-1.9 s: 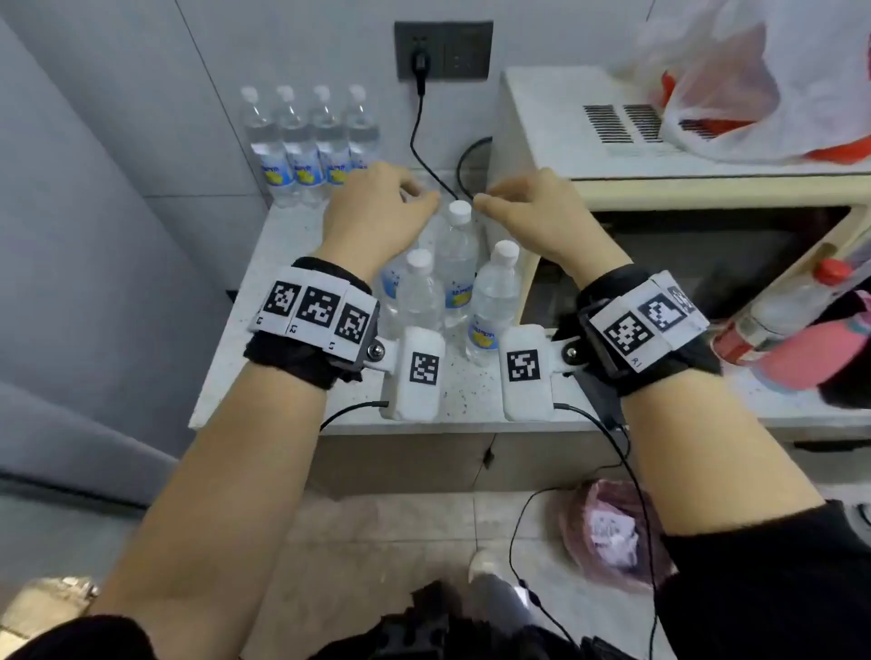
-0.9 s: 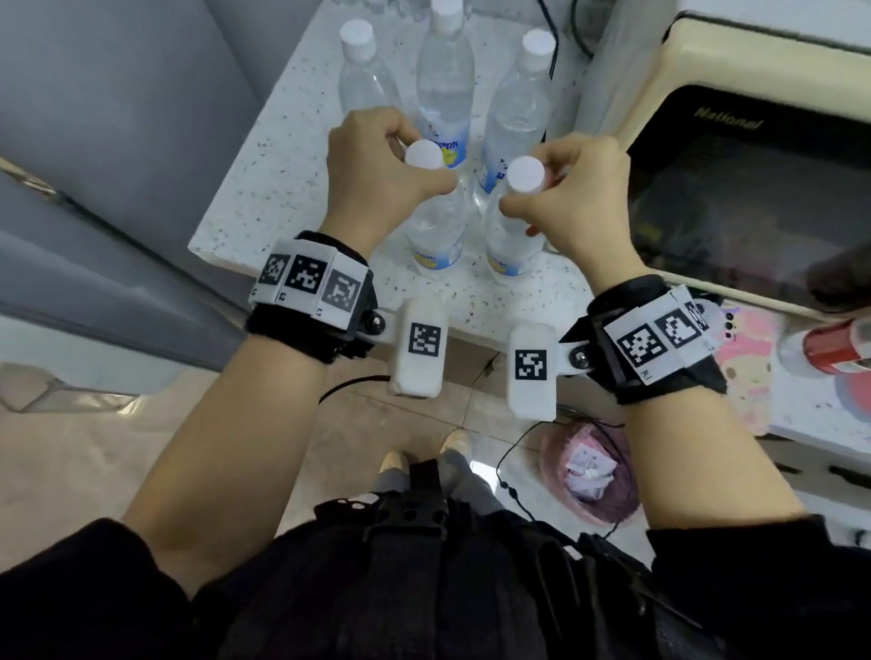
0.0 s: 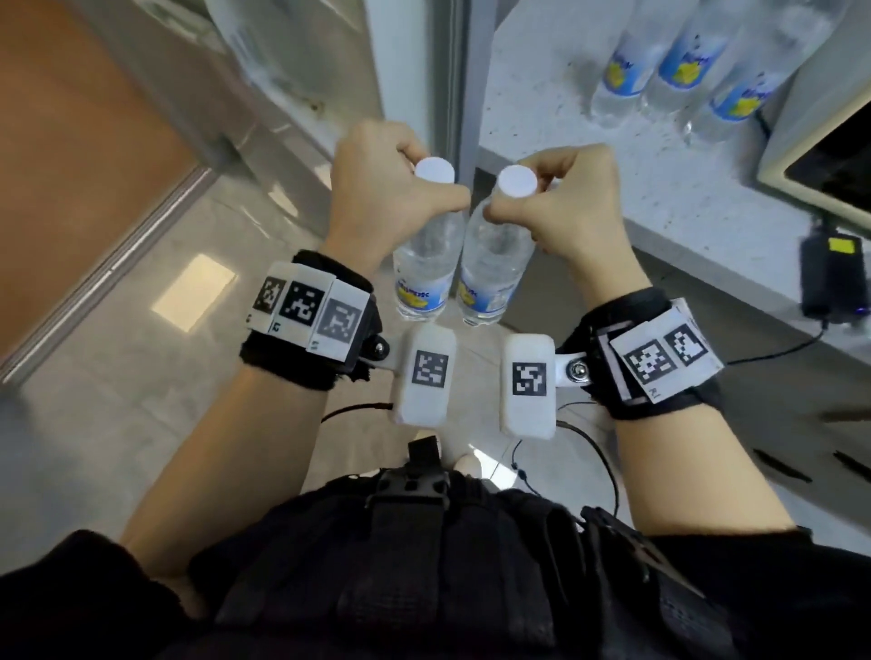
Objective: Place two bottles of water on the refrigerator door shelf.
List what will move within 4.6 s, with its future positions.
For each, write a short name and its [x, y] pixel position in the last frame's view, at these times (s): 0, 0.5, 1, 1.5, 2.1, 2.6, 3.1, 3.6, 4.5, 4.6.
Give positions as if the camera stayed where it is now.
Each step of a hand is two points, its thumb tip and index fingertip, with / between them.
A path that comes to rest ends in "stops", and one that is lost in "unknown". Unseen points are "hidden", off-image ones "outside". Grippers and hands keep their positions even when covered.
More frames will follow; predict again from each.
clear water bottle with white cap: [427, 250] [228, 213] outside outside [292, 68] [265, 62] [277, 61] stops
clear water bottle with white cap: [494, 253] [317, 216] [184, 25] outside [325, 89] [304, 112] [321, 122] stops
left hand: [464, 193]/[437, 182] [244, 114]/[204, 113] outside outside [303, 57]/[294, 34] outside/[275, 33] outside/[270, 10] outside/[341, 13] [721, 71]/[710, 82] [743, 42]/[733, 51]
right hand: [484, 207]/[506, 205] [291, 156]/[328, 146] outside outside [314, 81]/[327, 61] [279, 67]/[299, 95] [300, 56]/[300, 96] [374, 67]/[375, 102] [741, 103]/[741, 104] [777, 77]/[778, 76]

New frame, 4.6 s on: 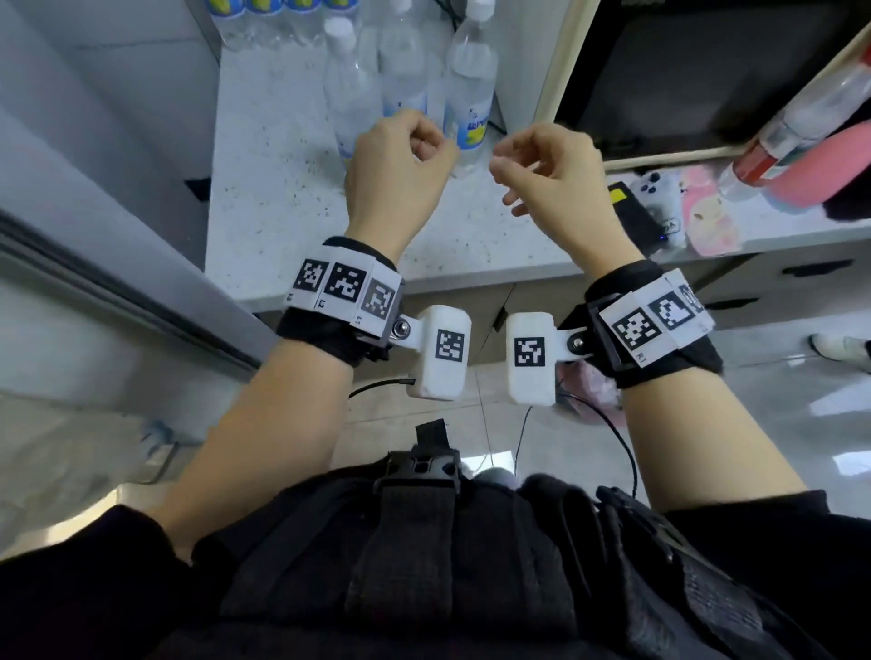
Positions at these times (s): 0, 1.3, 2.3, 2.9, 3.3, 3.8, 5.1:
clear water bottle with white cap: [351, 95] [373, 102] [431, 397] outside outside outside outside
clear water bottle with white cap: [470, 88] [463, 95] [469, 339] [175, 618] outside outside outside
left hand: [446, 141]/[443, 149] [372, 39]/[343, 47] [404, 321]/[382, 331] outside outside outside outside
right hand: [496, 160]/[495, 154] [441, 49]/[481, 32] [431, 332]/[466, 306] outside/[113, 650] outside outside outside

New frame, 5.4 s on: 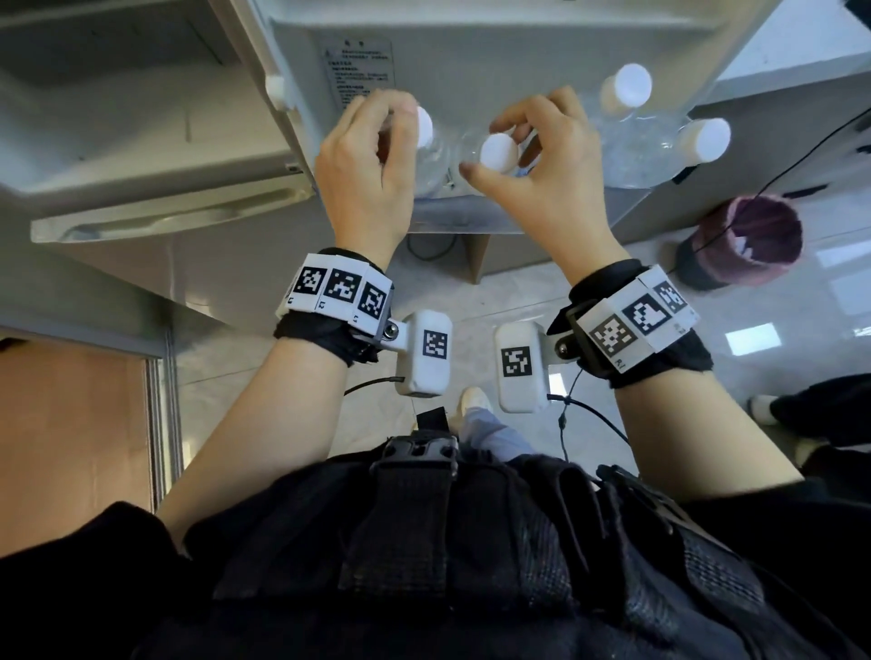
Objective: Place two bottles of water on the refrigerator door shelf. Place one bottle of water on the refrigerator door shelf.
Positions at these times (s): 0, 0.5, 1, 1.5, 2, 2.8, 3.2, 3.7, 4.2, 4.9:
clear water bottle with white cap: [427, 156] [413, 159] [399, 162] stops
clear water bottle with white cap: outside outside outside outside outside outside outside outside [763, 28] [712, 278]
left hand: [398, 101]/[414, 118] [460, 80]/[477, 89] outside/[840, 75] outside outside outside outside outside outside [843, 187]/[802, 226]
right hand: [459, 163]/[493, 139] [526, 132]/[531, 131] [817, 99]/[807, 98] outside outside outside outside outside outside [749, 216]/[739, 228]

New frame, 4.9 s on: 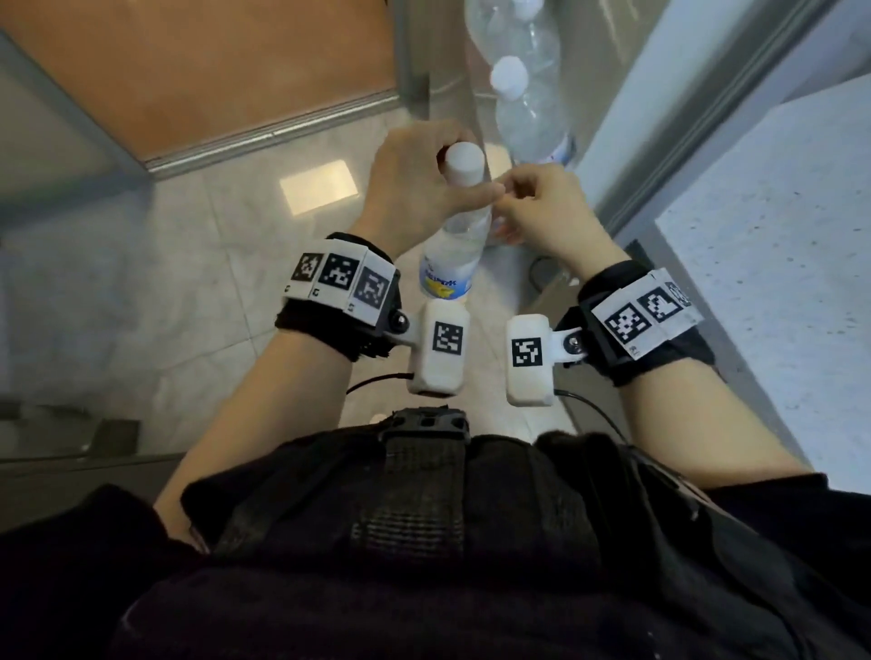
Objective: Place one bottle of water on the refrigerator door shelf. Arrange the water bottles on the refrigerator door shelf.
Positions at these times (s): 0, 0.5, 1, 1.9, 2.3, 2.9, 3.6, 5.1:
clear water bottle with white cap: [528, 41] [528, 41] [528, 41] [528, 41] [528, 41] [528, 41] [528, 41] [563, 40]
clear water bottle with white cap: [533, 120] [533, 120] [533, 120] [533, 120] [533, 120] [533, 120] [533, 120] [583, 72]
clear water bottle with white cap: [455, 234] [307, 101] outside outside outside outside outside outside
left hand: [509, 185]/[470, 173] [315, 11]/[284, 14] outside outside outside outside outside [576, 0]/outside
right hand: [502, 207]/[490, 206] [332, 44]/[322, 40] outside outside outside outside outside [615, 35]/[658, 28]

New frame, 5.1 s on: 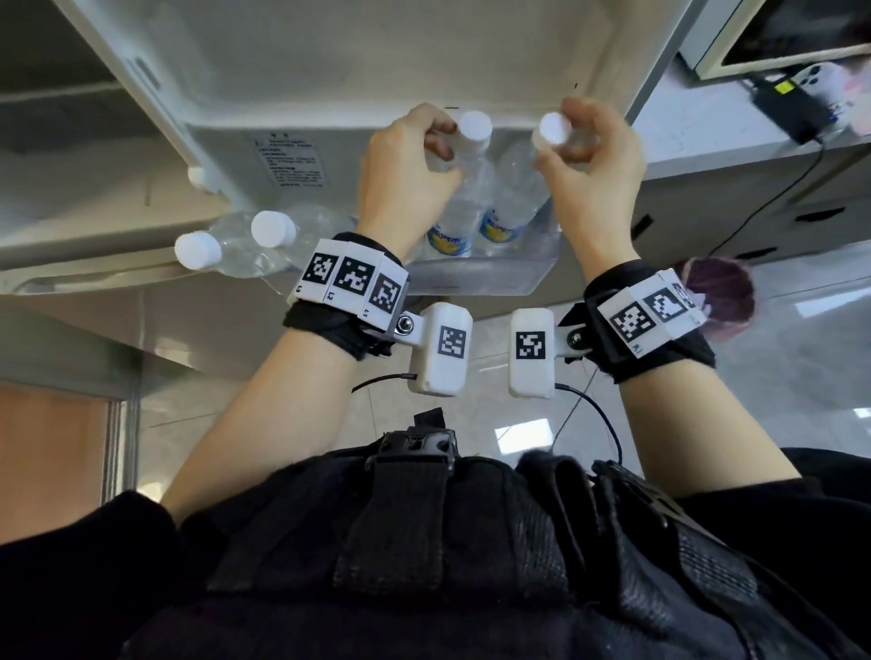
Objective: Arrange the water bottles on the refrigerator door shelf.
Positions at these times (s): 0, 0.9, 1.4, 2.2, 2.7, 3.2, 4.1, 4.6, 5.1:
clear water bottle with white cap: [463, 193] [458, 180] [458, 180] [458, 180] [458, 180] [458, 180] [454, 207] [454, 215] [458, 233]
clear water bottle with white cap: [520, 188] [527, 194] [527, 194] [527, 194] [527, 194] [527, 194] [515, 203] [514, 215] [519, 232]
clear water bottle with white cap: [310, 231] [301, 250] [322, 197] [321, 187] stops
clear water bottle with white cap: [383, 251] [383, 251] [377, 204] [372, 179] stops
clear water bottle with white cap: [238, 248] [238, 248] [240, 247] [242, 245] [250, 215] [247, 199] [242, 170] stops
left hand: [458, 167]/[455, 130] [313, 215]/[281, 190] [315, 169]/[297, 122] [265, 266]/[224, 222] [250, 184]/[213, 161] [261, 133]/[233, 120] [483, 180]/[469, 134] [490, 174]/[456, 160] [491, 162]/[459, 166]
right hand: [542, 148]/[558, 113] [357, 285]/[366, 225] [361, 182]/[381, 158] [271, 221]/[256, 225] [314, 220]/[297, 224] [382, 203]/[374, 201] [515, 177]/[550, 163] [518, 178]/[540, 174] [516, 188]/[532, 188]

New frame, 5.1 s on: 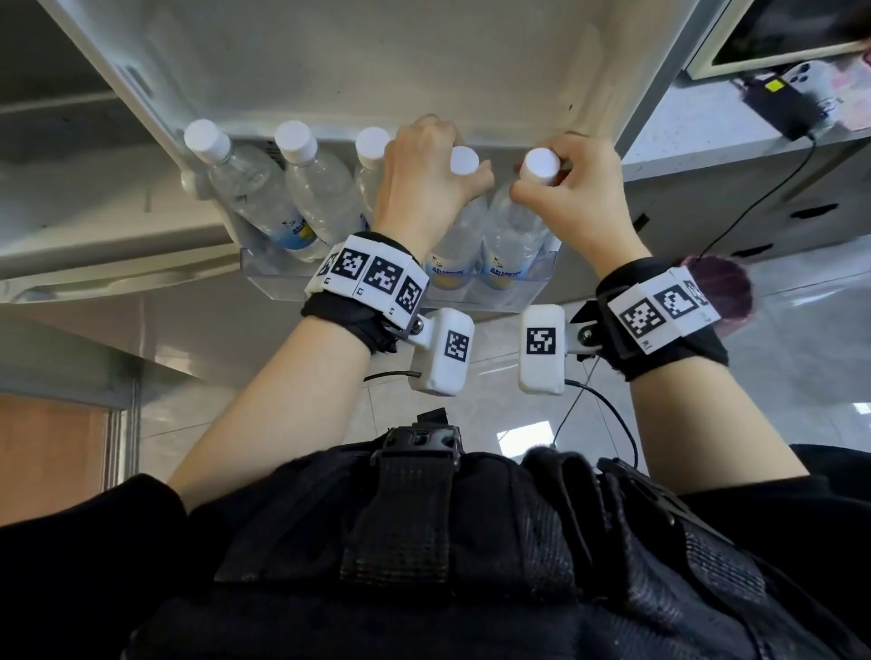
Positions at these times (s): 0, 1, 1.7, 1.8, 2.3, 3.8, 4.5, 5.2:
clear water bottle with white cap: [457, 229] [437, 245] [338, 242] stops
clear water bottle with white cap: [517, 229] [510, 236] [526, 211] stops
clear water bottle with white cap: [321, 188] [321, 188] [324, 207] [324, 208] [319, 214] [299, 217] stops
clear water bottle with white cap: [373, 170] [373, 170] [359, 206] [361, 205] [342, 211] [268, 234] stops
clear water bottle with white cap: [253, 188] [253, 188] [253, 188] [253, 188] [253, 188] [267, 197] [264, 217] [266, 218]
left hand: [488, 159]/[457, 165] [495, 157]/[447, 164] [332, 158]/[300, 128] [335, 157]/[296, 133] [323, 155]/[302, 150] [254, 145]/[212, 123] [262, 168]/[244, 133] [260, 163]/[234, 114]
right hand: [514, 184]/[529, 184] [511, 195]/[523, 191] [374, 182]/[366, 129] [375, 184]/[376, 126] [347, 169]/[376, 156] [311, 166]/[334, 146] [278, 166]/[310, 140] [286, 168]/[309, 147]

